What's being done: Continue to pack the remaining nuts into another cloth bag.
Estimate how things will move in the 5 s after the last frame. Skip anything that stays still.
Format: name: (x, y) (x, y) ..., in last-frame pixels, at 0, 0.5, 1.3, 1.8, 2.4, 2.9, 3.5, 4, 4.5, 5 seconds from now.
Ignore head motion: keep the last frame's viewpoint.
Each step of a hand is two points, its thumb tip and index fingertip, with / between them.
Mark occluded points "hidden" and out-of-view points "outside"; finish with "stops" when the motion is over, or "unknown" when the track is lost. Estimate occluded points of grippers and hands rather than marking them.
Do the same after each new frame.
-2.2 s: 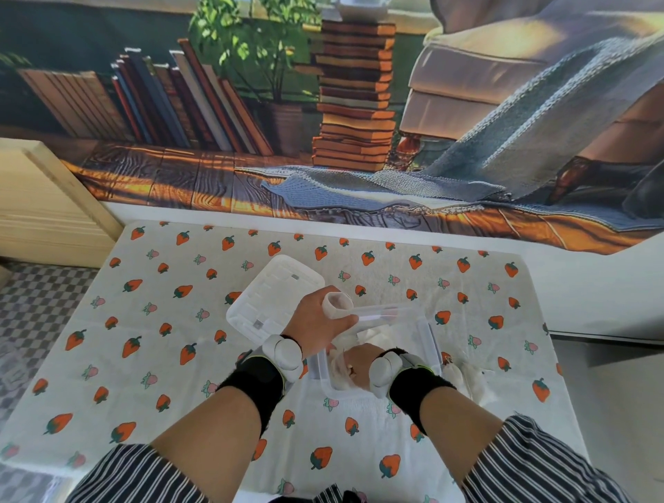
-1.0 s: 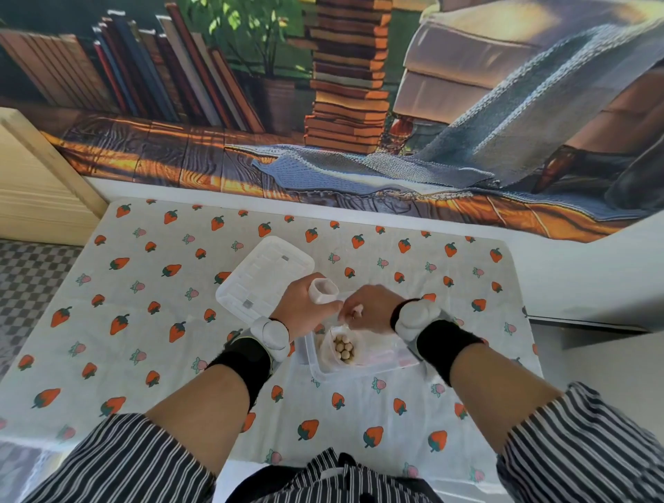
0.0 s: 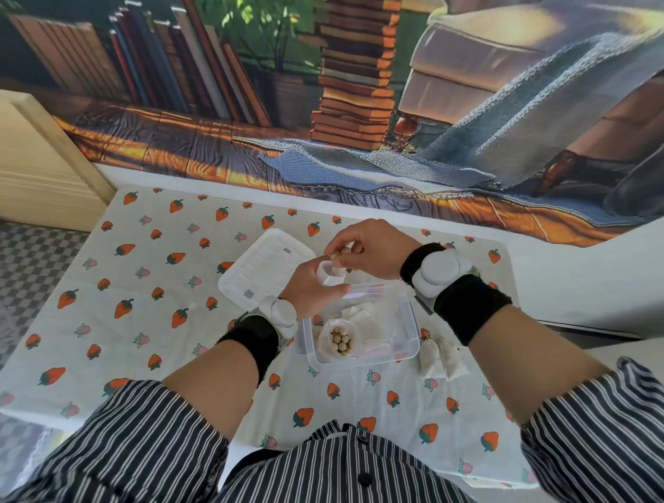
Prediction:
small white drawstring cloth bag: (331, 274) (335, 270) (337, 273) (335, 271) (331, 274) (322, 287) (321, 294) (320, 297) (324, 289) (335, 282)
handful of small round nuts: hidden hidden hidden hidden hidden hidden hidden (339, 337) (364, 268) (351, 262)
left hand: (351, 286)/(347, 272) (355, 281)/(352, 268) (358, 282)/(355, 267) (357, 282)/(352, 271) (350, 286)/(342, 280) (339, 298)/(331, 289) (337, 307)/(331, 297) (338, 309)/(330, 301) (340, 302)/(332, 296) (354, 294)/(352, 278)
right hand: (336, 259)/(328, 257) (333, 260)/(339, 257) (335, 264)/(338, 265) (337, 270)/(342, 259) (352, 252)/(355, 260) (339, 336)/(346, 342) (337, 346)/(340, 348) (341, 336)/(347, 345) (356, 277)/(346, 273) (337, 276)/(332, 278)

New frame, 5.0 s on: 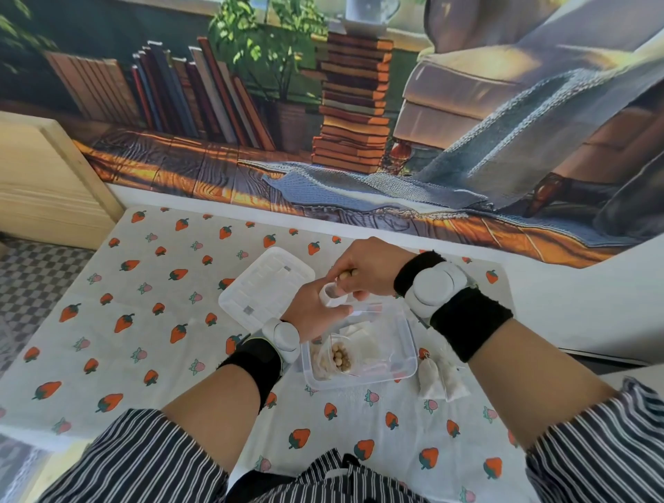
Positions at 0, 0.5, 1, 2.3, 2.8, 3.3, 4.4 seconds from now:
small white drawstring cloth bag: (332, 296) (336, 291) (340, 288) (339, 287) (342, 288) (336, 287) (314, 300)
handful of small round nuts: (348, 274) (339, 272) (359, 255) hidden hidden hidden hidden
left hand: (351, 307)/(349, 292) (355, 301)/(349, 292) (363, 303)/(353, 293) (360, 300)/(357, 288) (361, 303)/(355, 290) (354, 303)/(349, 295) (329, 316)/(323, 303)
right hand: (334, 287)/(329, 289) (336, 277)/(325, 277) (351, 266)/(345, 266) (344, 289)/(343, 279) (339, 277)/(340, 278) (342, 296)/(342, 284) (335, 366)/(338, 366)

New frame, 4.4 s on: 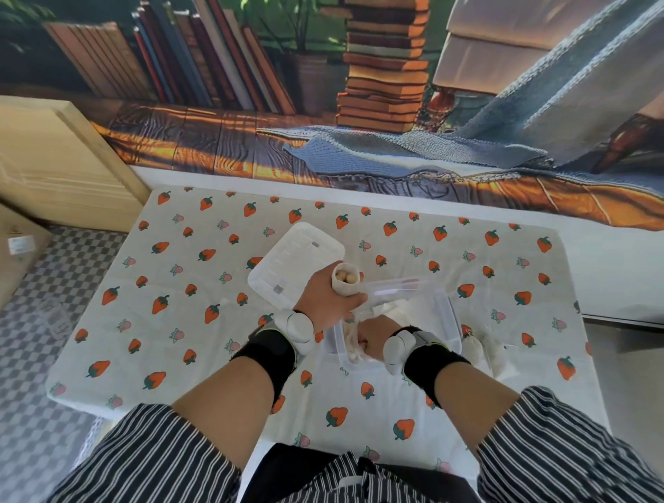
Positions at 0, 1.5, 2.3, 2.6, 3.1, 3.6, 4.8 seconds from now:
small white drawstring cloth bag: (347, 280) (348, 290) (359, 292) (365, 293) (365, 287) (372, 275) (387, 252)
handful of small round nuts: hidden hidden (395, 258) (369, 273) hidden hidden hidden
left hand: (363, 298)/(356, 284) (368, 306)/(359, 291) (376, 309)/(371, 294) (386, 310)/(383, 291) (388, 304)/(385, 282) (389, 295)/(383, 276) (380, 234)/(384, 224)
right hand: (371, 347)/(374, 348) (375, 341)/(382, 350) (389, 269)/(390, 257) (368, 283)/(362, 273) (371, 288)/(369, 273) (368, 286)/(359, 266) (396, 220)/(408, 241)

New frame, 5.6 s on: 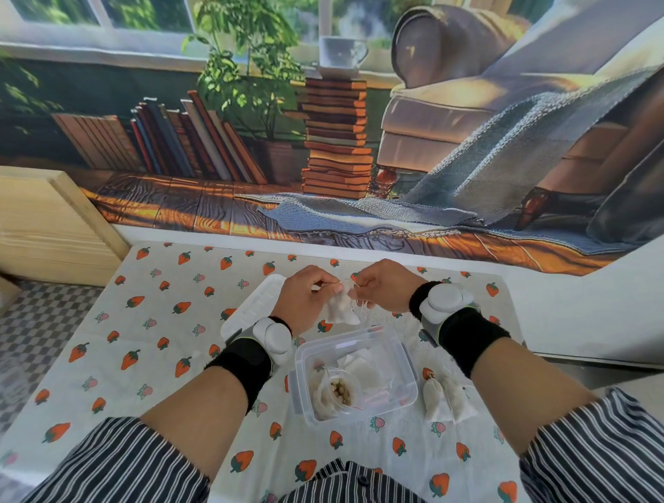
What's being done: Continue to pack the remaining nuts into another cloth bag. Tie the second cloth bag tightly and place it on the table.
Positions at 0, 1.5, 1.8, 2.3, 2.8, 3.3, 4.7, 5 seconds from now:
small white drawstring cloth bag: (342, 307) (350, 328) (363, 333) (420, 341) (437, 384) (426, 385) (429, 393) (429, 393)
small white drawstring cloth bag: hidden hidden hidden hidden hidden hidden (365, 341) (367, 325)
left hand: (336, 286)/(337, 288) (351, 300)/(361, 314) (363, 301)/(376, 313) (418, 306)/(431, 308) (419, 332)/(417, 325) (375, 338)/(375, 333) (339, 346)/(347, 325) (344, 306)/(357, 314)
right hand: (350, 291)/(360, 299) (381, 271)/(382, 278) (380, 324)/(385, 305) (408, 324)/(411, 318) (432, 362)/(444, 371) (412, 370)/(419, 355) (383, 339)/(380, 339) (381, 331)/(374, 326)

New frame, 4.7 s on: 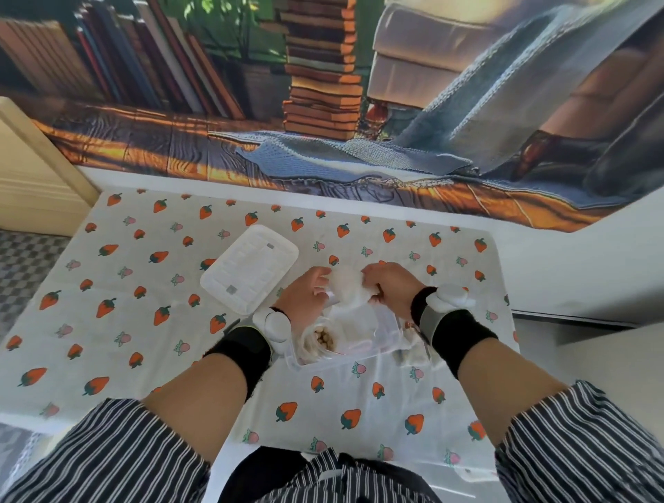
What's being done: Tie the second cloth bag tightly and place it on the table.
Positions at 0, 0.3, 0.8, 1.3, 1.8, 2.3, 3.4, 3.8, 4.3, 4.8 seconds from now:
small white drawstring cloth bag: (347, 288) (349, 272) (328, 264) (331, 266) (326, 265) (330, 267) (316, 270) (316, 261) (321, 271) (311, 259)
left hand: (320, 293)/(329, 274) (326, 252)/(339, 260) (325, 264)/(316, 258) (320, 247)/(320, 261) (311, 250)/(312, 254) (318, 250)/(308, 260) (312, 266)/(316, 248) (331, 281)/(331, 267) (321, 285)/(327, 277) (321, 271)/(317, 265)
right hand: (365, 286)/(362, 286) (363, 278)/(356, 273) (336, 250)/(347, 263) (334, 253)/(337, 257) (331, 246)/(339, 256) (327, 251)/(331, 243) (324, 272)/(327, 271) (313, 273)/(329, 259) (319, 251)/(324, 255) (341, 202)/(349, 207)

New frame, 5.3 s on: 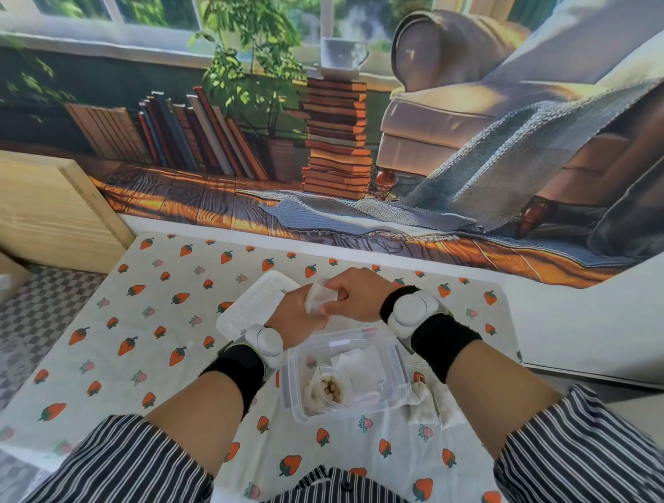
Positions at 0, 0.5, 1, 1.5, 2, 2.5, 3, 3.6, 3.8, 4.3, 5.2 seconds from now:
small white drawstring cloth bag: (320, 298) (324, 304) (316, 312) (310, 319) (304, 327) (303, 339) (303, 340) (305, 348) (314, 347) (324, 349) (331, 341)
handful of small round nuts: hidden hidden hidden hidden hidden hidden hidden (335, 376) (347, 352) (339, 333) (335, 324)
left hand: (326, 314)/(333, 297) (346, 330)/(335, 290) (330, 326)/(324, 314) (325, 333)/(320, 326) (323, 340)/(311, 329) (323, 353)/(315, 335) (321, 354)/(315, 341) (323, 365)/(315, 352) (329, 362)/(323, 346) (339, 363)/(332, 347) (351, 352)/(347, 336)
right hand: (322, 307)/(339, 309) (334, 306)/(336, 313) (333, 310)/(323, 318) (318, 324)/(312, 325) (340, 355)/(332, 366) (318, 388)/(324, 393) (318, 381)/(322, 391) (335, 386)/(333, 385) (343, 363)/(342, 361) (336, 347)/(338, 347) (332, 327)/(333, 331)

